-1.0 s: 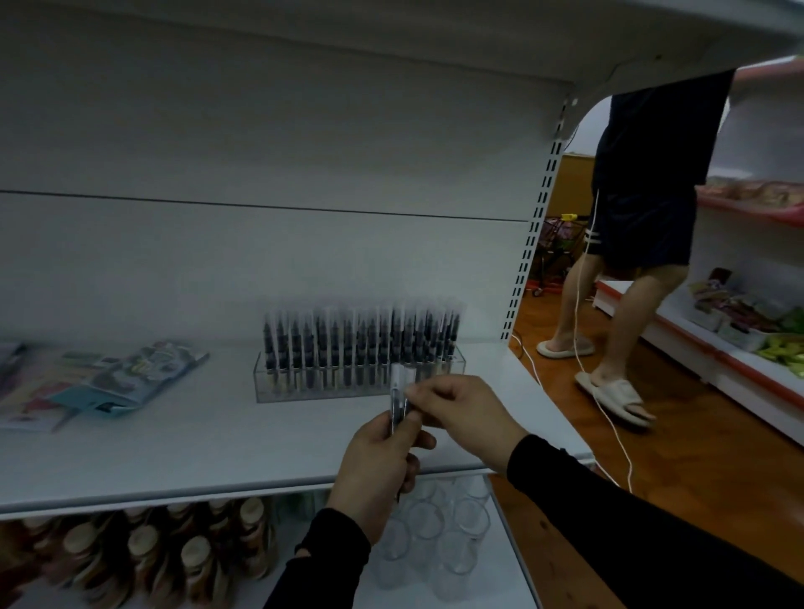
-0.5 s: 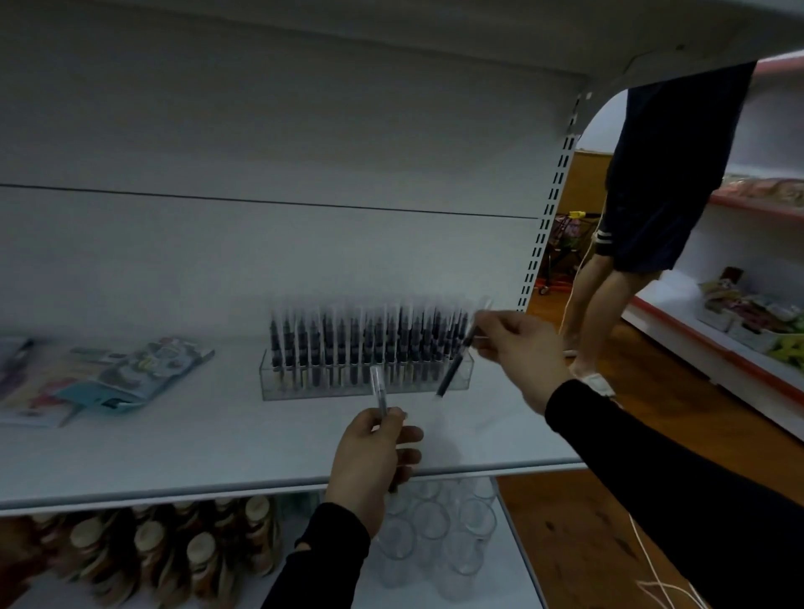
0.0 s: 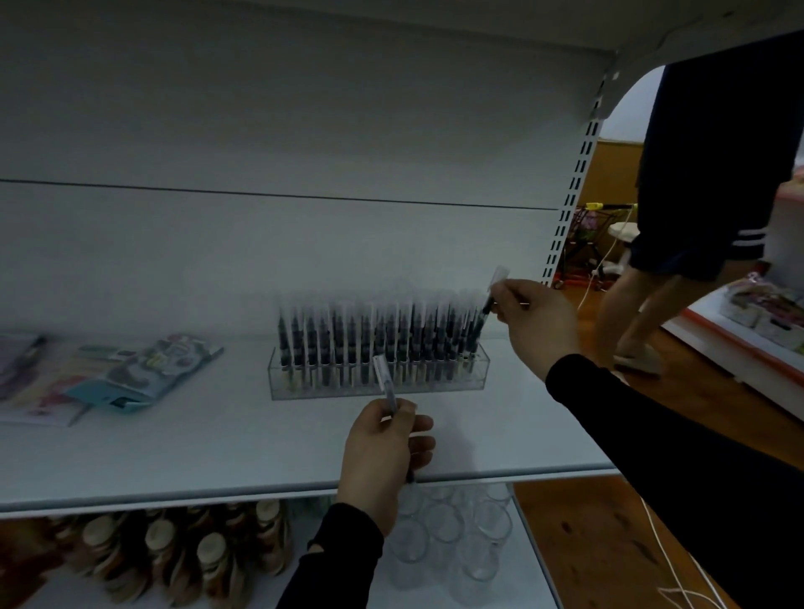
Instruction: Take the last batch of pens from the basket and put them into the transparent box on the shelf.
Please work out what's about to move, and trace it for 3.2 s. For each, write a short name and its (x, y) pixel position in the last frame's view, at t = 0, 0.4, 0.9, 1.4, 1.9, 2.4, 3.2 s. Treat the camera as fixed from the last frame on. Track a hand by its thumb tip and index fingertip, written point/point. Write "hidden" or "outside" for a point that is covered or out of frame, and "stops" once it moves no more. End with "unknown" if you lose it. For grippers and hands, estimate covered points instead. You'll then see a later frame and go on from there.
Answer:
black pen with clear cap: (482, 316) (470, 338) (471, 348) hidden hidden hidden hidden
black pen with clear cap: (393, 412) (391, 408) (397, 409) (414, 423) (470, 420) (521, 366) (484, 333)
left hand: (407, 402)/(416, 407) (404, 399)/(413, 404) (410, 397)/(418, 404) (429, 415)/(435, 420) (464, 421)/(462, 426) (408, 437)/(369, 402) (405, 439)/(369, 400)
right hand: (498, 284)/(490, 294) (476, 310)/(473, 322) (476, 320)/(474, 328) (444, 364)/(445, 389) (477, 375)/(472, 388) (532, 338)/(525, 336) (497, 306)/(494, 313)

